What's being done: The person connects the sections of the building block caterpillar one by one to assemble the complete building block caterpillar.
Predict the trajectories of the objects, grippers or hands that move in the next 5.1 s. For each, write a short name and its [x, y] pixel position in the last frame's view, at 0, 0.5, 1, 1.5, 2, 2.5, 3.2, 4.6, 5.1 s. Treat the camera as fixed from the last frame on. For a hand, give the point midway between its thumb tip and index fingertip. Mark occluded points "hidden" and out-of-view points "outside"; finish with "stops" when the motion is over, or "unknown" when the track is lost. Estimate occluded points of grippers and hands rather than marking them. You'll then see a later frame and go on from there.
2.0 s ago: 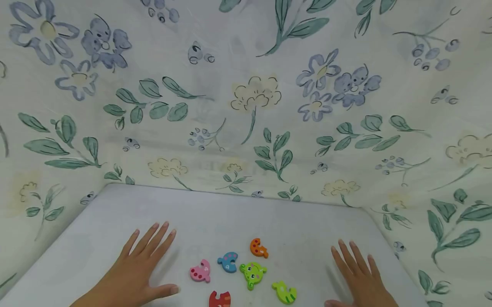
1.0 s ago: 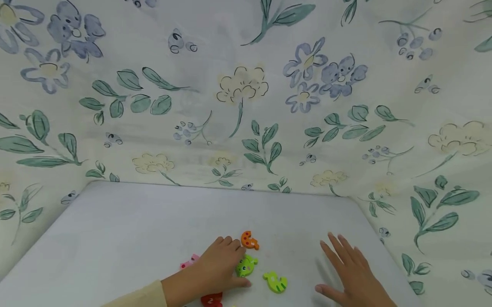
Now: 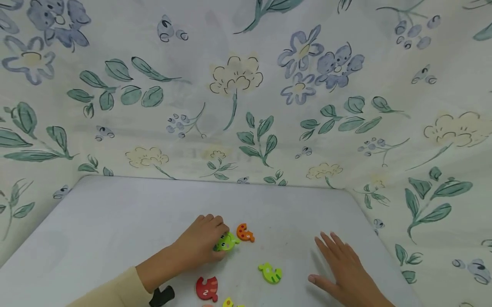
green caterpillar head block: [226, 242] [176, 242] [158, 262] [163, 273] [173, 290] stops
red striped number 2 block: [207, 288] [207, 288] [207, 288] [207, 288] [203, 288] [209, 283] [197, 286] stops
left hand: [220, 245] [173, 247] [154, 267] [160, 278] [172, 296] [179, 293] [179, 291] stops
right hand: [306, 259] [278, 260] [235, 275] [208, 291] [200, 293] [201, 288] [186, 294] [216, 282] [220, 288]

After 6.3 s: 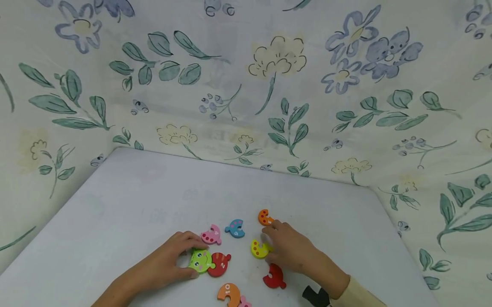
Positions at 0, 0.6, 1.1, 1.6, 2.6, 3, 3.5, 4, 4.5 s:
yellow dotted block: [259, 249] [254, 241] [254, 241] [254, 241] [254, 241] [251, 240] [257, 235] stops
red striped number 8 block: [274, 277] [271, 278] [262, 270] [255, 254] [254, 266] stops
right hand: [259, 249] [261, 281] [253, 277] [249, 254] [240, 266] [243, 248] [253, 239] [260, 224] [260, 225]

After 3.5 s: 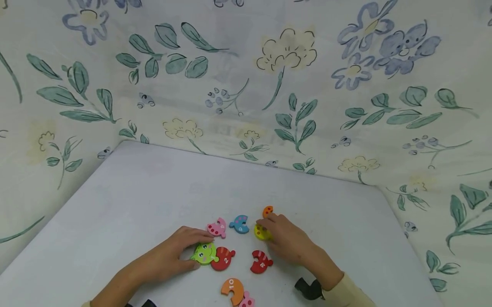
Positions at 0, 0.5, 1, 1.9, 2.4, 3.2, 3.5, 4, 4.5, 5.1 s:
red striped number 2 block: [222, 258] [222, 258] [219, 263] [211, 268] [210, 268] [214, 266] stops
orange dotted number 3 block: [268, 211] [270, 215] [271, 220] [277, 225] [281, 219] [277, 220] [250, 241] [233, 264] [230, 267] [233, 262]
yellow dotted block: [262, 232] [264, 222] stops
pink dotted number 9 block: [247, 300] [247, 300] [247, 300] [247, 300] [247, 300] [247, 300] [247, 300] [247, 300] [247, 300] [262, 281]
orange number 10 block: [233, 290] [233, 290] [233, 290] [233, 290] [233, 290] [233, 290] [233, 290] [233, 290] [233, 290] [242, 280]
right hand: [257, 235] [265, 220] [265, 221] [268, 226] [271, 216] [269, 221] [242, 241] [222, 267] [219, 276] outside

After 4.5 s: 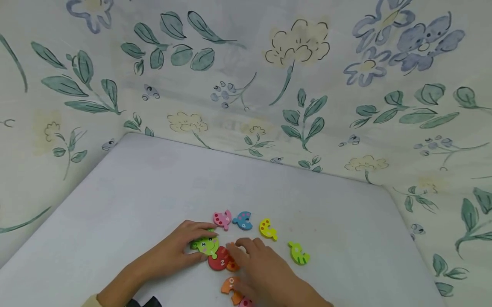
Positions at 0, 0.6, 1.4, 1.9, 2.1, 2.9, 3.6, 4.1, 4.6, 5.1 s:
pink dotted number 4 block: [222, 219] [222, 219] [222, 219] [222, 219] [222, 219] [222, 219] [235, 217] [238, 226] [239, 231] [234, 237]
red striped number 8 block: [263, 260] [263, 260] [278, 227] stops
pink dotted number 9 block: [246, 303] [262, 282] [279, 259] [283, 250] [281, 250] [276, 250] [272, 249] [272, 249] hidden hidden
orange number 10 block: [231, 288] [244, 277] [262, 263] stops
left hand: [208, 246] [209, 246] [209, 246] [208, 246] [209, 246] [209, 247] [199, 235] stops
right hand: [221, 272] outside [266, 257] [273, 253] [269, 254] [226, 222] [224, 218] [227, 230] [234, 235] [226, 242]

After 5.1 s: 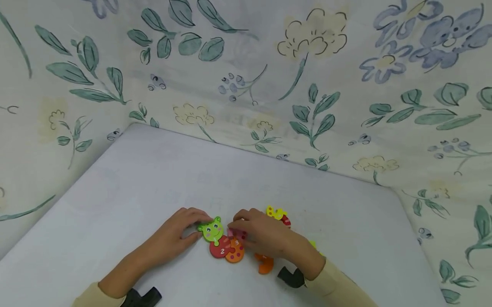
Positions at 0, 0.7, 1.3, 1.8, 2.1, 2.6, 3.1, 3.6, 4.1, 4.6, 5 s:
orange dotted number 3 block: [235, 251] [224, 256] stops
pink dotted number 4 block: [238, 234] [237, 246] stops
green striped block: [313, 245] [313, 245] [313, 245] [313, 245] [313, 245] [313, 245] [313, 245] [313, 245] [307, 257] [303, 258] [303, 249]
pink dotted number 9 block: hidden hidden hidden hidden [276, 246] [279, 251] [279, 258] stops
right hand: [229, 238] [226, 249] [255, 229] [255, 234] [266, 233] [272, 248] [281, 240] [299, 240] [298, 253] [296, 263] [297, 254]

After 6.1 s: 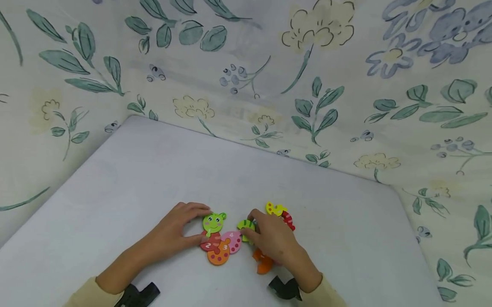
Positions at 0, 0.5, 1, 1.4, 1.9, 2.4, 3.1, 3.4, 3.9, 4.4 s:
green striped block: [246, 229] [243, 238] [241, 233] [239, 238] stops
blue number 6 block: [258, 226] [258, 226] [258, 226] [258, 226] [258, 226] [258, 226] [264, 227] [265, 233] [264, 237] [264, 249]
right hand: [239, 228] [239, 230] [239, 230] [231, 232] [234, 230] [249, 218] [256, 229] [257, 236] [255, 240] [256, 253]

